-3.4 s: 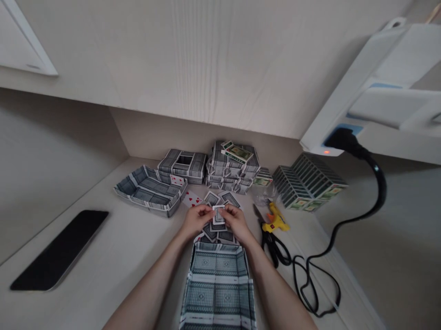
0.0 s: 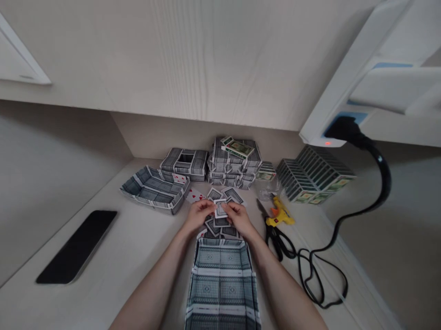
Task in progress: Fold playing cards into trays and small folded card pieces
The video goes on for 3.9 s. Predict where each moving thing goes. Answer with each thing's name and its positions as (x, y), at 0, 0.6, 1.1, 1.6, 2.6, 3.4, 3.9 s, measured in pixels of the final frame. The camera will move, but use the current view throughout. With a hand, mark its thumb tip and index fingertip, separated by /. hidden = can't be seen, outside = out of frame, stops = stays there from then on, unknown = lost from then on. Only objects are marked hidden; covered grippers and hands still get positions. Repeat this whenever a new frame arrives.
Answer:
left hand: (218, 207)/(216, 209) (218, 205)/(216, 208) (218, 204)/(214, 206) (218, 204)/(215, 207) (215, 202)/(218, 199) (221, 210)/(217, 218) (221, 211)/(218, 219)
right hand: (225, 206)/(228, 216) (225, 204)/(225, 219) (223, 204)/(221, 214) (222, 205)/(222, 214) (228, 203)/(227, 199) (225, 204)/(226, 202) (225, 205)/(226, 203)

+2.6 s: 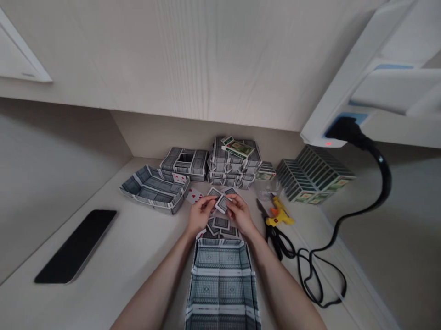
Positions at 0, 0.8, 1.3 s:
left hand: (216, 202)/(218, 199) (221, 210)/(217, 218) (221, 210)/(218, 218)

